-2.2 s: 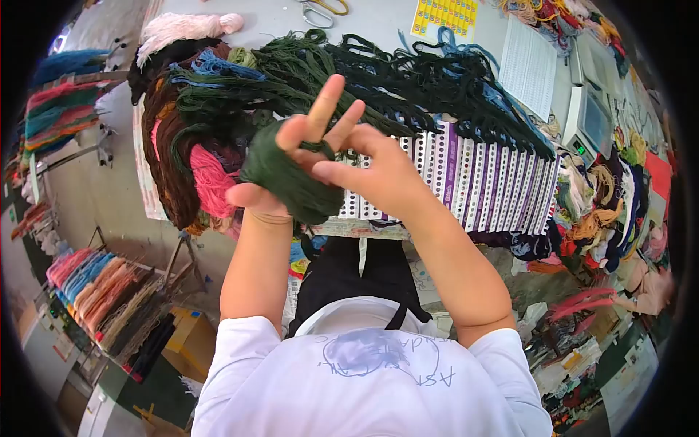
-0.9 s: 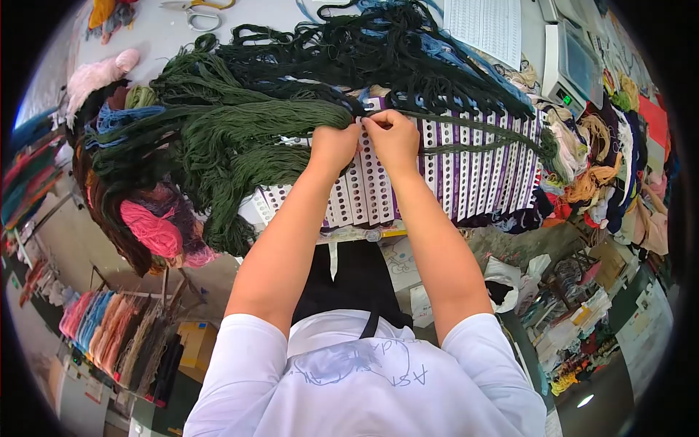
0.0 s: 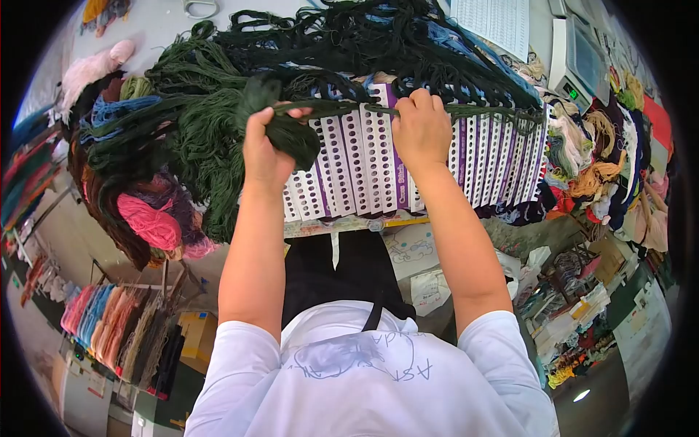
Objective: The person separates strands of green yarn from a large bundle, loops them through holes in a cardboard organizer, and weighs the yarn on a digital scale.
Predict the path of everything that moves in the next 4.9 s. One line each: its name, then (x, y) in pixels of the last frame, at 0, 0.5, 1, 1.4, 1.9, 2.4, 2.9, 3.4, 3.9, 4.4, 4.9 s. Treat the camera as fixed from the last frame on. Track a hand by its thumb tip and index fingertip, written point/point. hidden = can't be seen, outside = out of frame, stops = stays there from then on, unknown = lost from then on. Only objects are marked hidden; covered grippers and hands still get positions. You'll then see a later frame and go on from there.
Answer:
large green yarn bundle: (249, 122) (278, 117) (181, 150) (146, 228) (154, 209) (237, 149) (153, 196) (277, 121) (281, 114) (277, 115) (233, 127)
green yarn strand bunch: (459, 110) (446, 128) (257, 104) hidden hidden hidden hidden hidden hidden hidden hidden
green yarn strand bunch: hidden hidden hidden hidden (481, 125) (561, 151) (586, 184) (485, 112) (480, 110) (471, 119) (308, 112)
left hand: (273, 109)/(286, 100) (336, 121)/(332, 112) (129, 115)/(129, 120) (138, 240)/(155, 114) (90, 232)/(89, 192) (203, 115)/(209, 118) (68, 199)/(63, 191) (373, 111)/(372, 110) (375, 105)/(373, 109) (352, 112)/(353, 103) (212, 121)/(212, 119)
right hand: (403, 118)/(405, 109) (392, 117)/(391, 102) (391, 106)/(392, 96) (266, 165)/(269, 138) (623, 227)/(617, 237) (559, 149)/(543, 139) (641, 217)/(637, 200) (388, 107)/(391, 106) (393, 119)/(392, 107) (409, 114)/(410, 108) (397, 109)/(402, 101)

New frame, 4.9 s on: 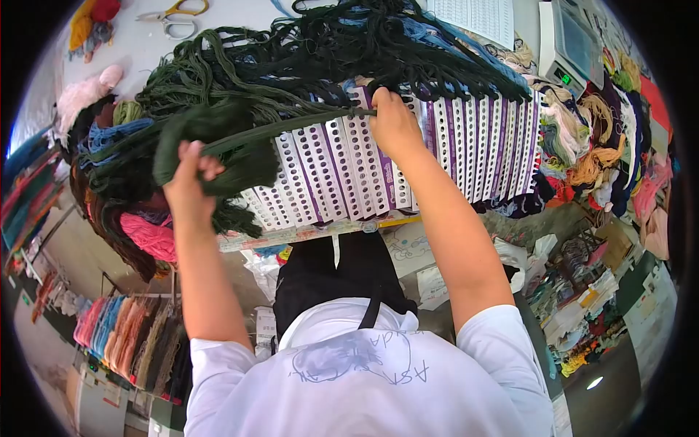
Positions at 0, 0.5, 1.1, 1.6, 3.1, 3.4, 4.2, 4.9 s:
large green yarn bundle: (216, 147) (166, 153) (108, 363) (79, 424) hidden (634, 359) (620, 372) (498, 308)
green yarn strand bunch: (286, 126) (238, 107) hidden hidden hidden hidden hidden hidden
green yarn strand bunch: hidden hidden hidden hidden hidden hidden (616, 308) (644, 187)
left hand: (196, 145)/(196, 142) (108, 122)/(111, 122) unknown

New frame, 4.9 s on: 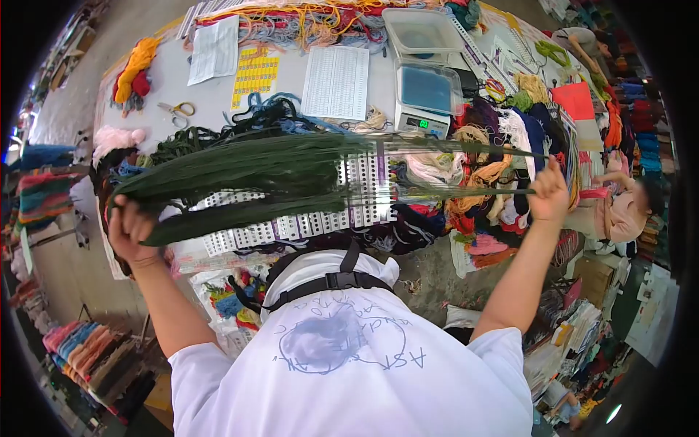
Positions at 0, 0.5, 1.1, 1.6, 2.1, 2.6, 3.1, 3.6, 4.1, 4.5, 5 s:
large green yarn bundle: (208, 180) (161, 193) (238, 186) (273, 173) (278, 169) (276, 173) (275, 161) (220, 203) (192, 223) (195, 223) (212, 220)
green yarn strand bunch: (470, 153) (519, 214) (574, 98) (426, 74) (424, 85) (425, 85) (426, 79) (288, 184) (244, 202) (363, 135) (320, 165)
left hand: (115, 210)/(120, 197) (74, 211)/(80, 162) (165, 175)/(181, 169) (227, 171)/(237, 176) (229, 160)/(236, 164) (226, 168)/(233, 170) (254, 155)/(280, 135) (220, 200)/(260, 179) (204, 224)/(223, 203) (172, 225)/(174, 219) (232, 227)/(258, 204)
right hand: (558, 165)/(552, 158) (612, 210)/(608, 201) unknown

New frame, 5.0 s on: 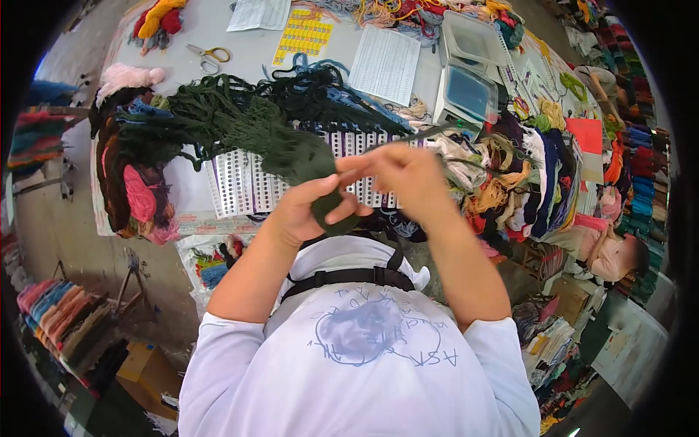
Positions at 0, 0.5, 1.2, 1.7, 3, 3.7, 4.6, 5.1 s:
large green yarn bundle: (300, 164) (321, 158) (324, 159) (327, 152) (267, 112) (366, 121) (398, 112) (389, 119)
green yarn strand bunch: hidden hidden hidden (376, 172) (536, 203) (523, 89) (467, 94) (466, 93)
left hand: (330, 177)/(365, 158) (348, 162)/(391, 152) (363, 195)/(386, 161) (374, 182)/(393, 149) (120, 128)/(176, 44) (318, 106)/(323, 132) (375, 98)/(385, 107) (358, 105)/(370, 112)
right hand: (373, 160)/(363, 159) (367, 195)/(367, 180) (385, 190)/(384, 186) (387, 186)/(385, 182) (597, 200)/(592, 195) (578, 83)/(573, 80) (485, 130)/(481, 131) (482, 124)/(478, 126)

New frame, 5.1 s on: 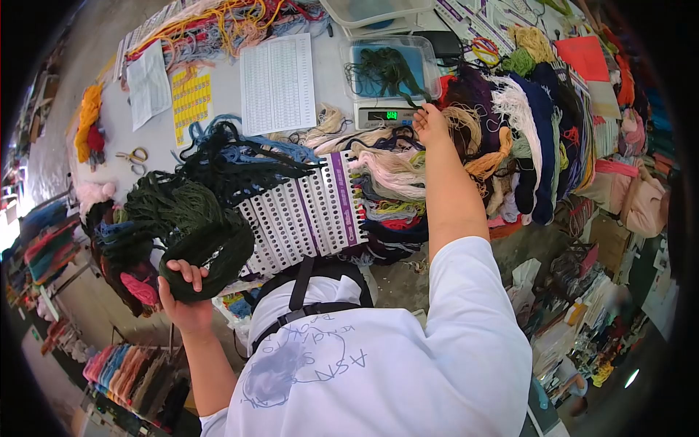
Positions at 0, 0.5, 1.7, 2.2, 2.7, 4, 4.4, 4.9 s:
large green yarn bundle: (208, 246) (183, 276) (153, 336) (157, 333) (153, 346) (152, 342) (154, 340) (160, 344)
green yarn strand bunch: (386, 71) (279, 153) (175, 336) (174, 327) (177, 355) hidden hidden hidden
green yarn strand bunch: hidden hidden hidden hidden hidden hidden (200, 322) (199, 301)
left hand: (160, 276)/(176, 268) (211, 282)/(228, 261) (175, 363)/(166, 316) (189, 356)/(162, 318) (168, 363)/(185, 359) (167, 362)/(163, 319) (182, 359)/(169, 325) (176, 370)/(195, 363)
right hand: (424, 103)/(421, 105) (256, 207)/(258, 215) (190, 361)/(192, 356) (193, 352)/(196, 348) (194, 368)/(201, 364) (191, 351)/(192, 344) (194, 354)/(195, 349) (194, 342)/(192, 343)

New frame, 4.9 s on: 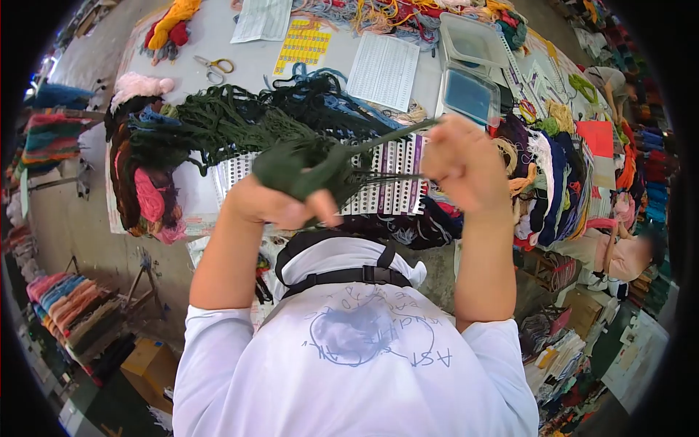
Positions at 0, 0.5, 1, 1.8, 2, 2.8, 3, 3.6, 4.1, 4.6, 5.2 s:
large green yarn bundle: (297, 166) (338, 153) (320, 140) (256, 146) (223, 150) (307, 123) (315, 117) (357, 110) (361, 109) (357, 120) (265, 159)
green yarn strand bunch: (395, 135) (388, 147) (392, 143) (507, 161) (521, 195) (572, 91) (487, 82) (466, 94) (466, 94) (486, 85) (349, 151)
left hand: (292, 214)/(326, 212) (340, 122)/(379, 103) (361, 155)/(370, 105) (132, 148)/(134, 158) (94, 148)/(93, 159) (253, 113)/(259, 132) (283, 129)/(292, 131) (321, 98)/(331, 101) (330, 115)/(340, 120) (338, 116)/(368, 114) (287, 159)/(312, 139)
right hand: (451, 130)/(435, 136) (370, 157)/(356, 146) (374, 161)/(378, 164) (581, 176)/(579, 177) (607, 210)/(604, 209) (638, 83)/(633, 81) (533, 78)/(535, 85) (483, 135)/(481, 134) (477, 126)/(478, 125) (497, 108)/(496, 110) (329, 169)/(324, 168)

